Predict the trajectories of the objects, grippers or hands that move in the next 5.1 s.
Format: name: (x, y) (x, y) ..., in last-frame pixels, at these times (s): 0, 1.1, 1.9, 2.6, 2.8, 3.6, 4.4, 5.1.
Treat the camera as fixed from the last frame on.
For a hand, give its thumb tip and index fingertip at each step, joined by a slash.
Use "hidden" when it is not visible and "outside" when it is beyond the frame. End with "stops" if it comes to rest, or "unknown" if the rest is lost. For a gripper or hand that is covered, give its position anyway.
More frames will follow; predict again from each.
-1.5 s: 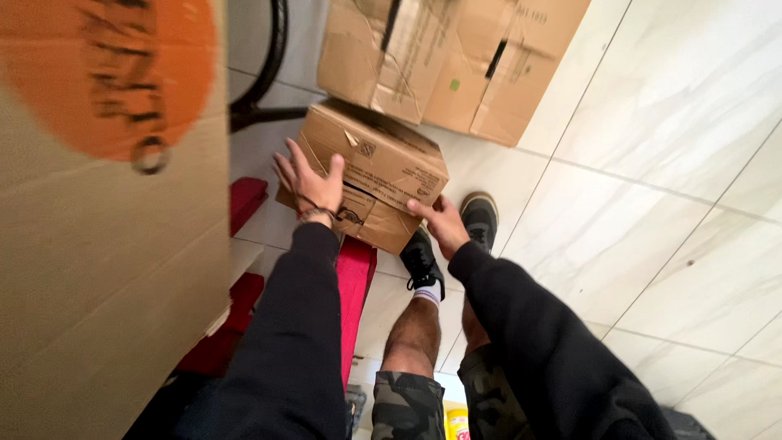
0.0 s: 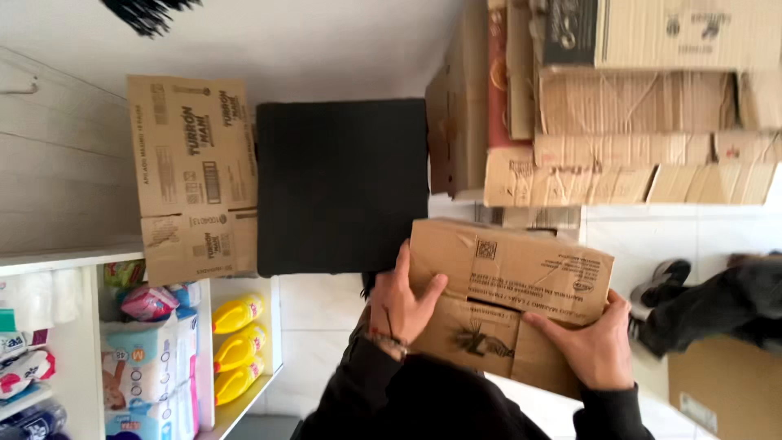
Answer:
brown Topline 7 cardboard box: (503, 303) (335, 196) (337, 194) (339, 198) (338, 199) (319, 144) (302, 142) (298, 148)
left hand: (443, 277)/(407, 239) (324, 191)/(245, 169) (308, 185)/(242, 168) (234, 163)/(249, 159) (214, 143)/(251, 160) (204, 109)/(207, 121) (277, 149)/(172, 90) (240, 138)/(188, 112)
right hand: (531, 317)/(605, 295) (345, 204)/(424, 153) (366, 196)/(426, 145) (434, 146)/(443, 164) (455, 131)/(451, 153) (423, 131)/(433, 112) (350, 175)/(435, 92) (336, 181)/(422, 87)

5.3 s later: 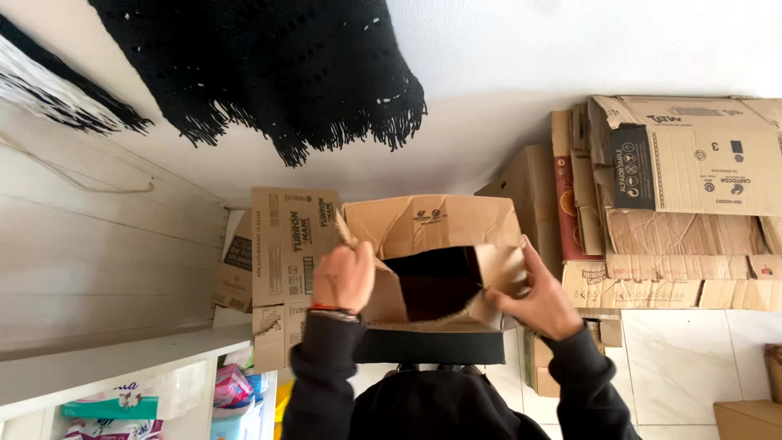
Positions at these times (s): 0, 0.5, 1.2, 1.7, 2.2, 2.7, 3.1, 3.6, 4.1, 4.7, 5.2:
brown Topline 7 cardboard box: (430, 264) (486, 258) (455, 282) (456, 276) (460, 221) (506, 257) (554, 274) (595, 221) (571, 207) (558, 203) (550, 205)
left hand: (362, 272)/(358, 271) (436, 298)/(423, 314) (442, 316)/(436, 303) (375, 320)/(377, 314) (398, 308)/(403, 295) (420, 347)/(455, 378) (435, 306)/(449, 277) (522, 231)/(501, 199) (585, 204)/(570, 161) (569, 214)/(565, 157) (557, 213)/(558, 165)
right hand: (485, 298)/(522, 235) (543, 255)/(512, 245) (517, 264)/(509, 265) (536, 260)/(537, 266) (503, 375)/(479, 349) (585, 364)/(586, 342) (660, 408)/(635, 392) (707, 332)/(691, 322) (663, 268)/(651, 273) (582, 208)/(617, 166) (574, 212)/(606, 173)

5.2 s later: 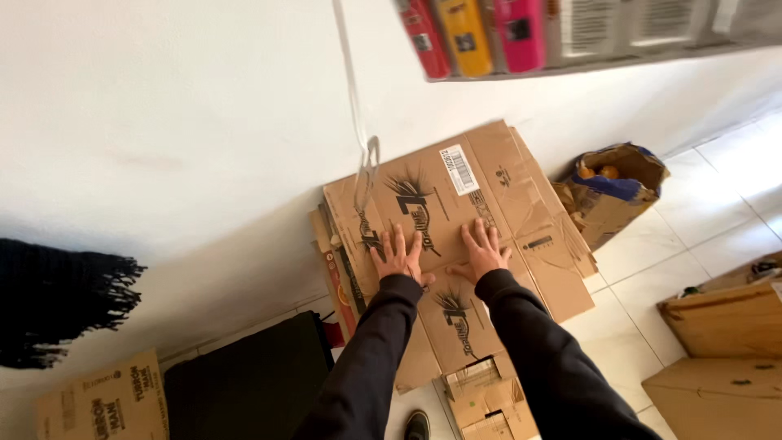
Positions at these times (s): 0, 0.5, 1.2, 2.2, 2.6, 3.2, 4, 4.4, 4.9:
brown Topline 7 cardboard box: (452, 251) (459, 245) (465, 259) stops
small cardboard box with green print: (477, 376) (477, 376) (477, 376) (477, 376) (488, 380) outside outside outside outside
left hand: (433, 278)/(419, 234) (457, 317)/(449, 283) outside/(518, 434) (462, 369)/(453, 341) (471, 382)/(452, 365) outside/(524, 432) outside outside outside
right hand: (449, 271)/(462, 226) (456, 298)/(470, 269) outside/(520, 433) (469, 403)/(479, 407) (497, 403)/(500, 413) outside outside outside outside/(320, 419)

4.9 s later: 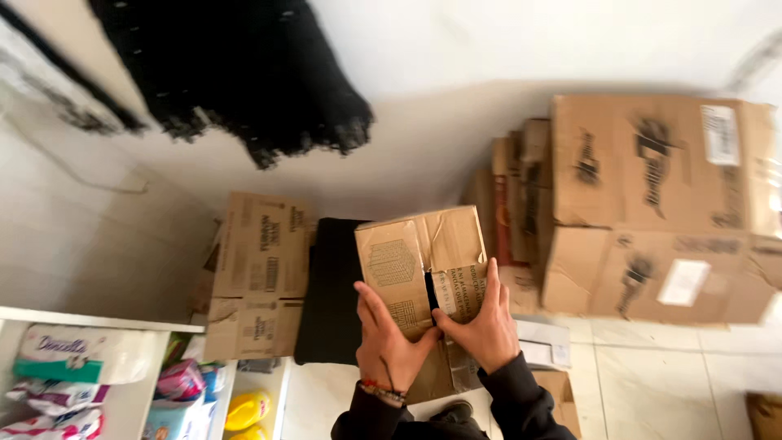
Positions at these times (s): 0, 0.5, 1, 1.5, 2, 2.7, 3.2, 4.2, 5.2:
small cardboard box with green print: (428, 293) (389, 292) (391, 303) (393, 297) (397, 279) (393, 275) (388, 268) (385, 242) (412, 222)
left hand: (442, 325)/(356, 283) (393, 310)/(341, 274) (381, 315)/(344, 274) (364, 272)/(351, 275) (300, 245)/(334, 254) (380, 298)/(354, 267) (389, 288)/(340, 256) (326, 243)/(321, 222) (361, 255)/(365, 229)
right hand: (436, 316)/(498, 260) (388, 301)/(432, 268) (403, 297)/(433, 280) (429, 283)/(436, 278) (477, 255)/(452, 267) (392, 302)/(432, 257) (397, 302)/(428, 260) (441, 285)/(442, 249) (444, 262)/(442, 261)

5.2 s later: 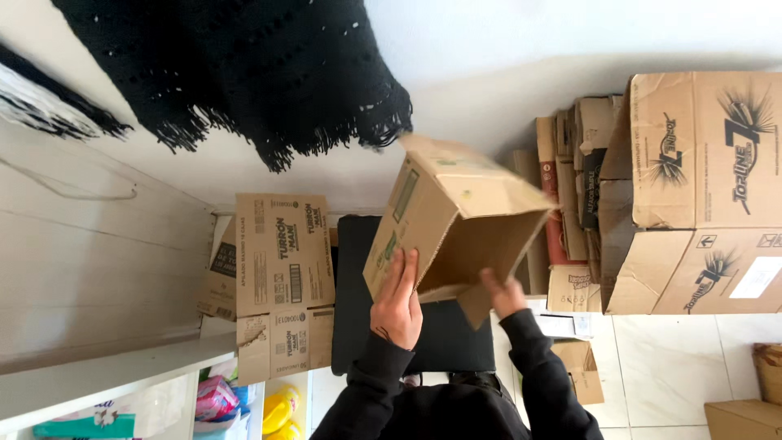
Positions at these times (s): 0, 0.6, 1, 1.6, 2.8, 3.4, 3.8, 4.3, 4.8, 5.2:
small cardboard box with green print: (452, 226) (459, 248) (434, 261) (436, 288) (416, 278) (408, 286) (422, 291) (459, 268) (548, 287) (684, 255)
left hand: (412, 280)/(416, 252) (449, 288)/(433, 261) (385, 313)/(372, 278) (392, 290)/(400, 270) (384, 316)/(354, 323) (384, 324)/(360, 333) (388, 325)/(377, 310) (424, 321)/(436, 311) (418, 298)/(415, 276) (616, 335)/(597, 313)
right hand: (489, 267)/(484, 264) (433, 266)/(435, 271) (485, 236)/(480, 235) (477, 284)/(466, 274) (444, 304)/(474, 288) (452, 313)/(470, 325) (487, 307)/(482, 314) (533, 324)/(537, 309) (732, 394)/(695, 354) (732, 337)/(743, 320)

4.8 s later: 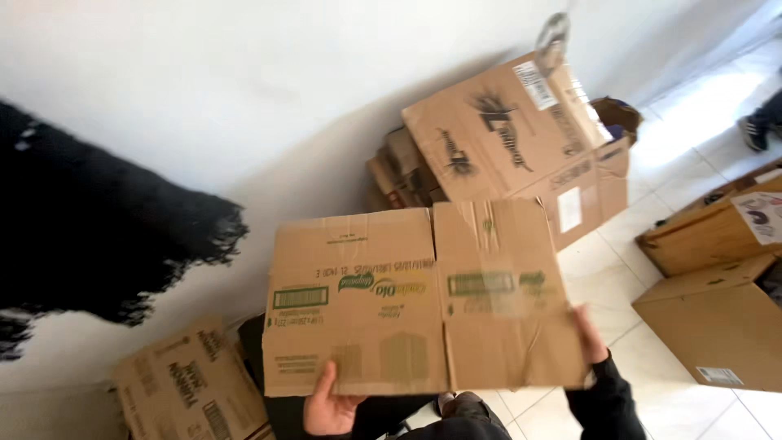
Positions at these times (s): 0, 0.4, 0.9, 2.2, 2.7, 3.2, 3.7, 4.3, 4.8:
small cardboard box with green print: (422, 299) (503, 223) (481, 170) (482, 144) (484, 142) (484, 142) (484, 142) hidden hidden
left hand: (325, 368)/(320, 347) (488, 310)/(473, 297) (507, 228)/(487, 187) (498, 184)/(474, 161) (531, 205)/(503, 176) (609, 294)/(607, 256) (611, 353)/(606, 333) (514, 361)/(500, 345) (506, 345)/(485, 326)
right hand: (571, 314)/(541, 295) (563, 265)/(565, 248) (526, 187)/(531, 198) (503, 170)/(517, 150) (522, 177)/(531, 157) (620, 272)/(581, 251) (633, 373)/(619, 362) (523, 375)/(527, 381) (530, 366)/(537, 383)

